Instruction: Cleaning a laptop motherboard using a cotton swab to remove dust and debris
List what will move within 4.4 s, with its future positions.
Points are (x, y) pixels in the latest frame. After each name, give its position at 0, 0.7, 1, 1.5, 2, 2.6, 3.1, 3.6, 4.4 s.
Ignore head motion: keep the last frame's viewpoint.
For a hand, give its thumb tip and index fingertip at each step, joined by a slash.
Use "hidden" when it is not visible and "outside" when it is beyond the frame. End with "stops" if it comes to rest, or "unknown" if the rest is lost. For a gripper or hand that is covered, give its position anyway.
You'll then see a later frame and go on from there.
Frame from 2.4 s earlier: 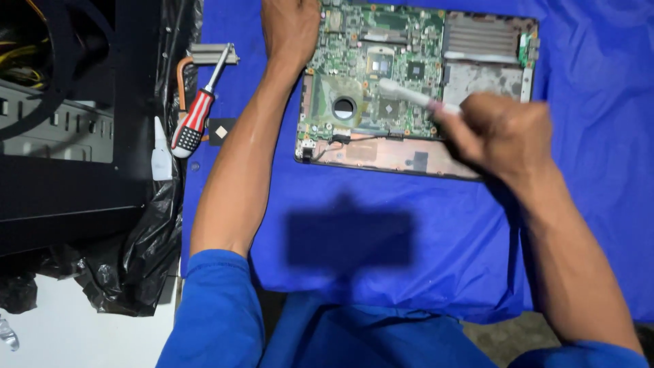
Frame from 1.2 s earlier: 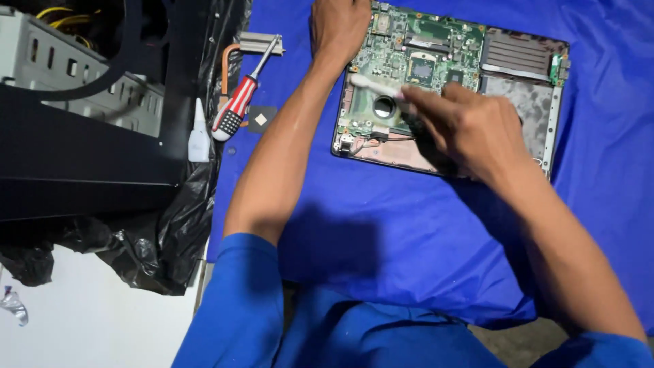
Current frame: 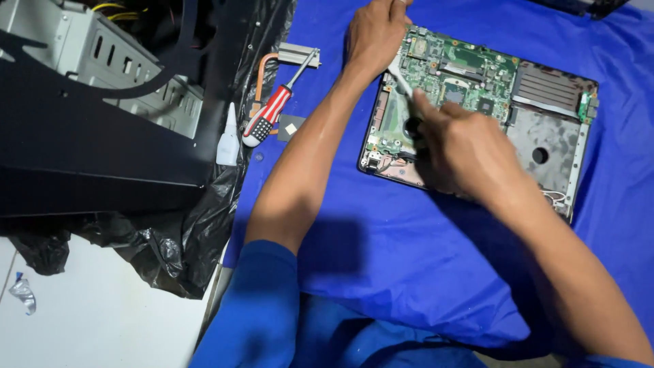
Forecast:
white and pink toothbrush: (408, 90) (404, 110) (402, 98) (403, 77) (438, 42) (434, 73) (433, 96) (452, 87) (507, 127)
right hand: (426, 136)/(420, 91) (410, 151)/(412, 109) (409, 137)/(413, 97) (408, 114)/(410, 76) (490, 68)/(454, 33) (433, 110)/(442, 72) (436, 134)/(439, 92) (506, 114)/(467, 83) (547, 136)/(534, 117)

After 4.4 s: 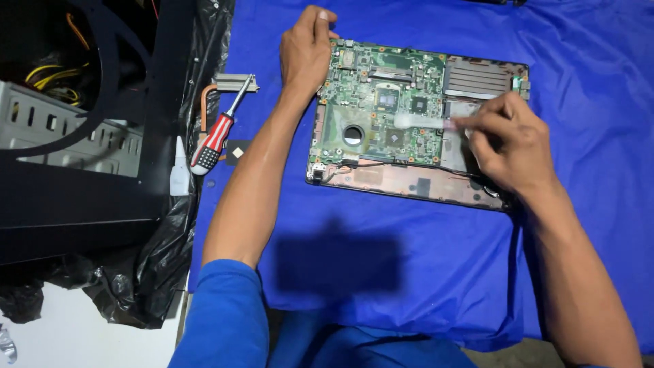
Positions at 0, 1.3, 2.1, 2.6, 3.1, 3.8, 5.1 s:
white and pink toothbrush: (441, 124) (435, 158) (467, 142) (454, 144) (443, 142) (445, 115) (473, 120)
right hand: (479, 127)/(462, 110) (455, 133)/(478, 140) (496, 111)/(508, 125) (484, 111)/(497, 128) (476, 115)/(489, 134) (455, 117)/(484, 125) (480, 116)/(507, 122)

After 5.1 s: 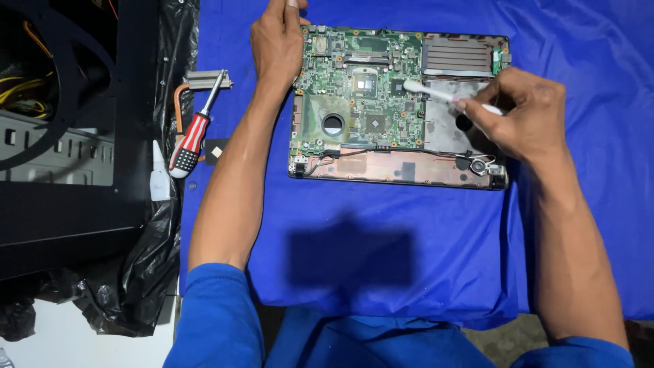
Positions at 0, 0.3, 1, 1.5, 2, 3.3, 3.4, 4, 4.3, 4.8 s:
white and pink toothbrush: (452, 99) (443, 79) (428, 76) (431, 62) (435, 64) (463, 107) (453, 115) (457, 124) (464, 115) (449, 109)
right hand: (458, 94)/(486, 98) (457, 89)/(461, 85) (448, 95)/(446, 81) (461, 96)/(444, 66) (463, 94)/(449, 70) (492, 90)/(502, 104) (489, 96)/(497, 108) (499, 92)/(514, 101) (505, 82)/(515, 87) (498, 76)/(509, 91)

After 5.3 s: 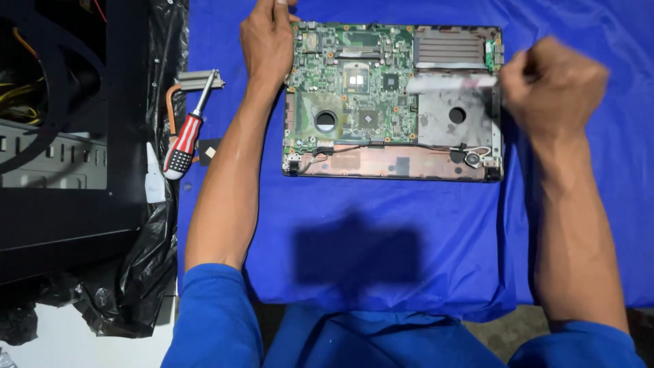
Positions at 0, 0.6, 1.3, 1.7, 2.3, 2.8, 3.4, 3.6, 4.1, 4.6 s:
white and pink toothbrush: (462, 83) (451, 85) (406, 88) (398, 70) (406, 62) (358, 66) (333, 67) (336, 68) (323, 84) (335, 25)
left hand: outside/(294, 2) (278, 1)/(292, 4) (275, 1)/(291, 4) (276, 1)/(291, 5) (278, 2)/(292, 6) (278, 5)/(289, 13) (280, 9)/(293, 23) (280, 12)/(290, 23) (281, 6)/(293, 17) (277, 6)/(293, 7)
right hand: (522, 59)/(533, 78) (488, 69)/(509, 70) (413, 137)/(416, 93) (396, 106)/(402, 74) (409, 104)/(400, 76) (362, 100)/(360, 71) (347, 119)/(340, 78) (345, 113)/(343, 72) (331, 113)/(326, 80) (391, 33)/(351, 14)

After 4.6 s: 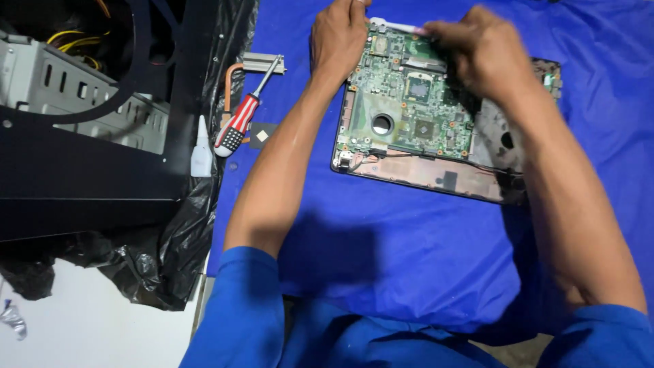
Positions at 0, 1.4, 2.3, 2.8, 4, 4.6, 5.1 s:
white and pink toothbrush: (413, 30) (440, 80) (481, 136) (475, 149) (480, 137) (482, 139) (465, 132)
left hand: (357, 1)/(370, 5) outside/(364, 13) outside/(366, 4) outside/(369, 22) stops
right hand: (467, 47)/(432, 22) (492, 104)/(457, 77) (521, 120)/(514, 123) (510, 106)/(535, 138) (514, 107)/(520, 141) (525, 105)/(540, 139) (497, 106)/(511, 135)

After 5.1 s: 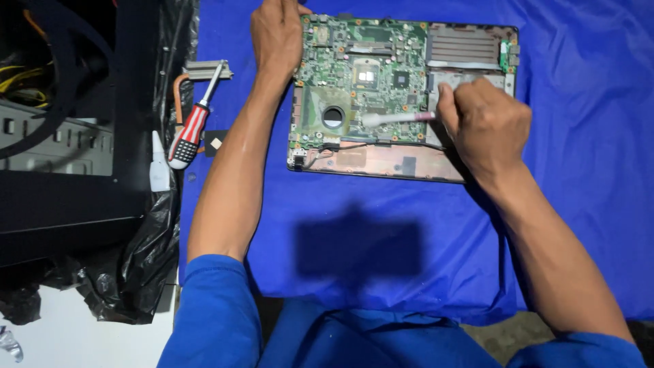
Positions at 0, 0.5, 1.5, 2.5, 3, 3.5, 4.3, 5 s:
white and pink toothbrush: (415, 117) (417, 110) (453, 108) (457, 101) (441, 119) stops
right hand: (442, 85)/(461, 114) (444, 85)/(468, 109) (488, 76)/(503, 106) (492, 76)/(507, 107) (472, 89)/(494, 116) stops

